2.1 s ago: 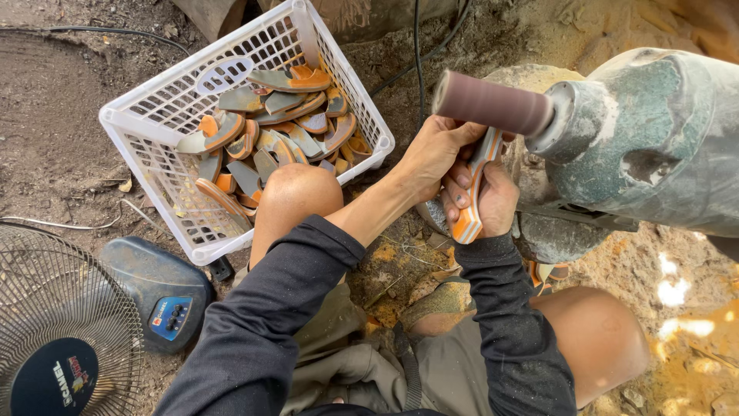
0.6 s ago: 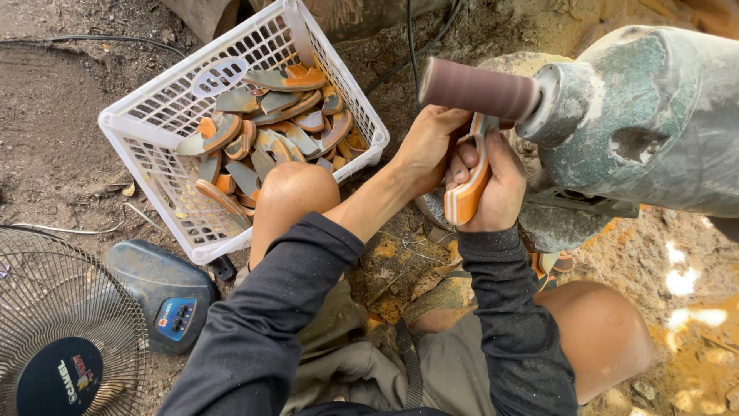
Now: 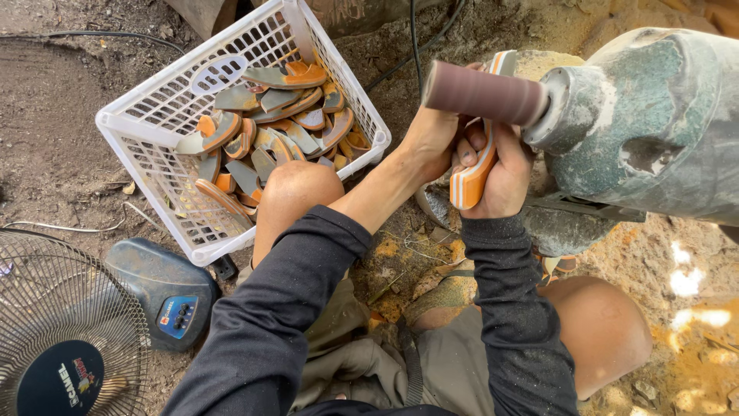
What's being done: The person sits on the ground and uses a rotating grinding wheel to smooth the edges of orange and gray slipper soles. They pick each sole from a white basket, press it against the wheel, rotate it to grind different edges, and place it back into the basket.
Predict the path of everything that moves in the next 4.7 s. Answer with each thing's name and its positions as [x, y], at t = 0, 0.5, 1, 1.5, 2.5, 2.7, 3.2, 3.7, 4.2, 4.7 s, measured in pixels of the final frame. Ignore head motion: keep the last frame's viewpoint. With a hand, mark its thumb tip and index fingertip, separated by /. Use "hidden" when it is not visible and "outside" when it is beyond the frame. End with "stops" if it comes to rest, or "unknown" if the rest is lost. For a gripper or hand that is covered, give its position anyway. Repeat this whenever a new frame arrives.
orange and gray layered piece: [485, 141] [479, 212] [462, 219] [459, 197] [464, 171] [460, 195] [469, 236] [475, 267] [553, 275] [538, 288]
left hand: [474, 90]/[485, 82] [469, 140]/[494, 123] [470, 163]/[483, 136] [468, 133]/[482, 121] [470, 110]/[477, 110] [467, 136]/[481, 118] [481, 199]/[486, 144] [449, 139]/[461, 138] [442, 145]/[438, 144] [333, 99]/[333, 93]
right hand: [502, 119]/[487, 116] [499, 178]/[475, 178] [471, 189]/[441, 207] [473, 170]/[440, 178] [483, 143]/[448, 155] [469, 171]/[438, 179] [483, 202]/[459, 199] [474, 252]/[471, 232] [512, 290]/[527, 274] [395, 270]/[405, 255]

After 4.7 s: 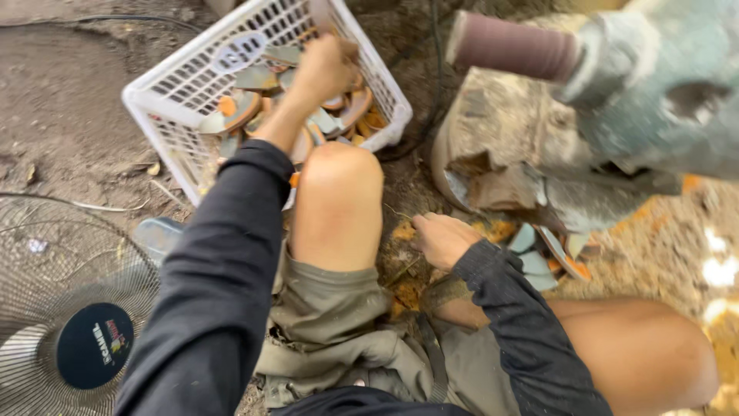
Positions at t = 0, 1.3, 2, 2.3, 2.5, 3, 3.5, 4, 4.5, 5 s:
orange, gray and brown curved piece: hidden [475, 137] [495, 140] [497, 141] [496, 140] [498, 126] [514, 66] [522, 46] [503, 125] [497, 136]
left hand: [351, 67]/[351, 62] [468, 145]/[492, 83] [496, 107]/[514, 97] [496, 108]/[510, 95] [499, 104]/[514, 96] [495, 80]/[507, 85] [500, 25]/[511, 38] [510, 2]/[526, 13] [493, 80]/[502, 82] [492, 81]/[503, 103]
right hand: [413, 245]/[422, 230] [437, 174]/[446, 157] [456, 170]/[453, 166] [457, 169]/[454, 167] [457, 171]/[457, 165] [469, 169]/[468, 178] [485, 122]/[473, 129] [485, 106]/[480, 121] [475, 160]/[477, 150] [467, 169]/[471, 158]

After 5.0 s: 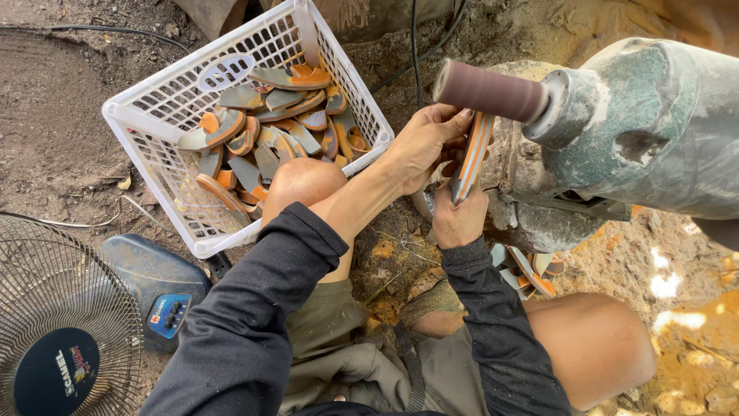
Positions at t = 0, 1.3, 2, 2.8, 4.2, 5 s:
orange, gray and brown curved piece: [473, 156] [473, 160] [476, 146] [482, 104] [462, 167] [472, 133]
left hand: [470, 107]/[479, 127] [483, 129]/[491, 116] [474, 93]/[477, 108] [474, 41]/[483, 48] [479, 132]/[492, 121] [467, 86]/[473, 93]
right hand: [446, 185]/[450, 175] [412, 176]/[426, 150] [436, 173]/[430, 178] [458, 127]/[453, 132] [395, 179]/[388, 163] [434, 156]/[429, 147]

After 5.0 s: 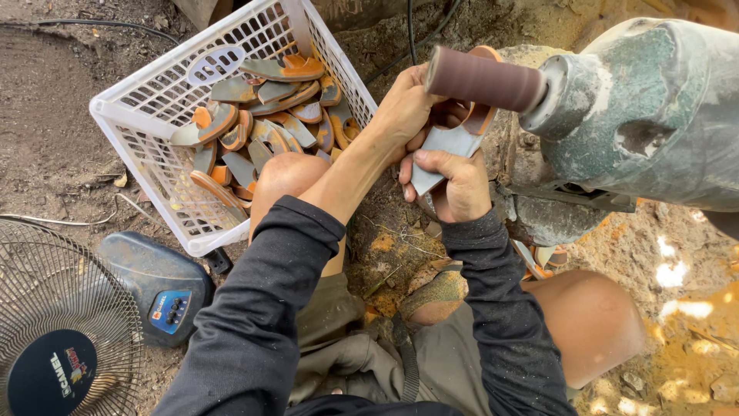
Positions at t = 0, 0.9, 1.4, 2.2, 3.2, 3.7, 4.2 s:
orange, gray and brown curved piece: [464, 129] [464, 113] [451, 149] [476, 171] [483, 165] [479, 137] [487, 87]
left hand: [458, 79]/[465, 86] [456, 60]/[467, 71] [461, 94]/[456, 116] [454, 126]/[480, 104] [463, 114]/[482, 101] [465, 69]/[477, 75] [478, 16]/[500, 20]
right hand: [425, 154]/[419, 145] [428, 141]/[424, 133] [397, 169]/[396, 154] [494, 203]/[477, 184] [507, 177]/[493, 193] [502, 145]/[478, 163] [501, 113]/[482, 106]

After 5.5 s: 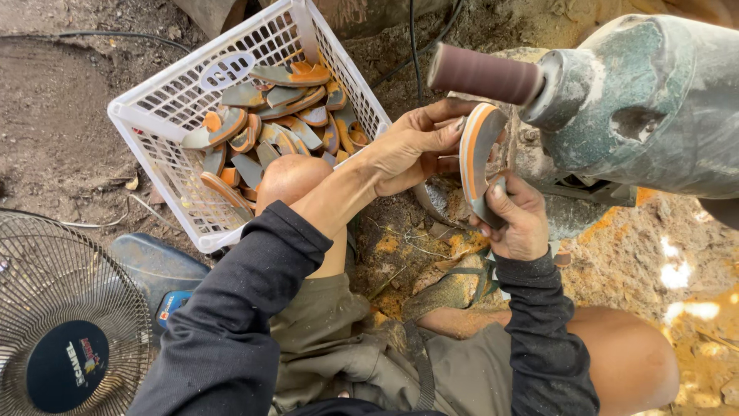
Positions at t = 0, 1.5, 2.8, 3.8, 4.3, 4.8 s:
orange, gray and brown curved piece: [479, 164] [485, 105] [480, 170] [474, 161] stops
left hand: [457, 129]/[479, 108] [480, 41]/[481, 52] [465, 139]/[490, 114] [474, 108]/[491, 97] [477, 97]/[486, 112] [479, 95]/[492, 113]
right hand: [498, 188]/[488, 195] [491, 122]/[472, 131] [494, 192]/[464, 192] [503, 129]/[469, 142] [513, 107]/[473, 129] [514, 111]/[472, 130]

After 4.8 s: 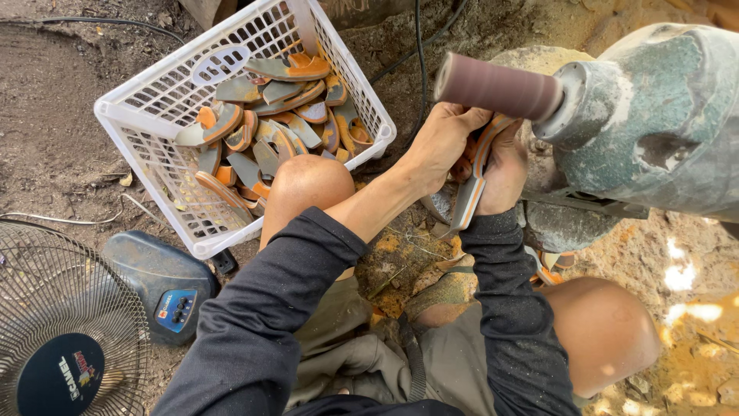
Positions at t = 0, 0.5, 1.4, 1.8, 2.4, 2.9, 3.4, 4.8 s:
orange, gray and brown curved piece: [477, 169] [474, 197] [524, 71] [535, 57] [532, 59] [501, 120] [509, 123] [498, 135]
left hand: [486, 104]/[499, 123] [479, 150]/[499, 139] [484, 103]/[490, 98] [496, 82]/[501, 62] [490, 97]/[495, 91] [481, 100]/[492, 103] [487, 101]/[494, 102] [468, 106]/[489, 106]
right hand: [524, 124]/[477, 141] [507, 171]/[472, 172] [470, 141]/[470, 151] [474, 122]/[470, 126] [477, 139]/[478, 143] [476, 157]/[477, 179] [486, 157]/[502, 172] [490, 174]/[488, 176]

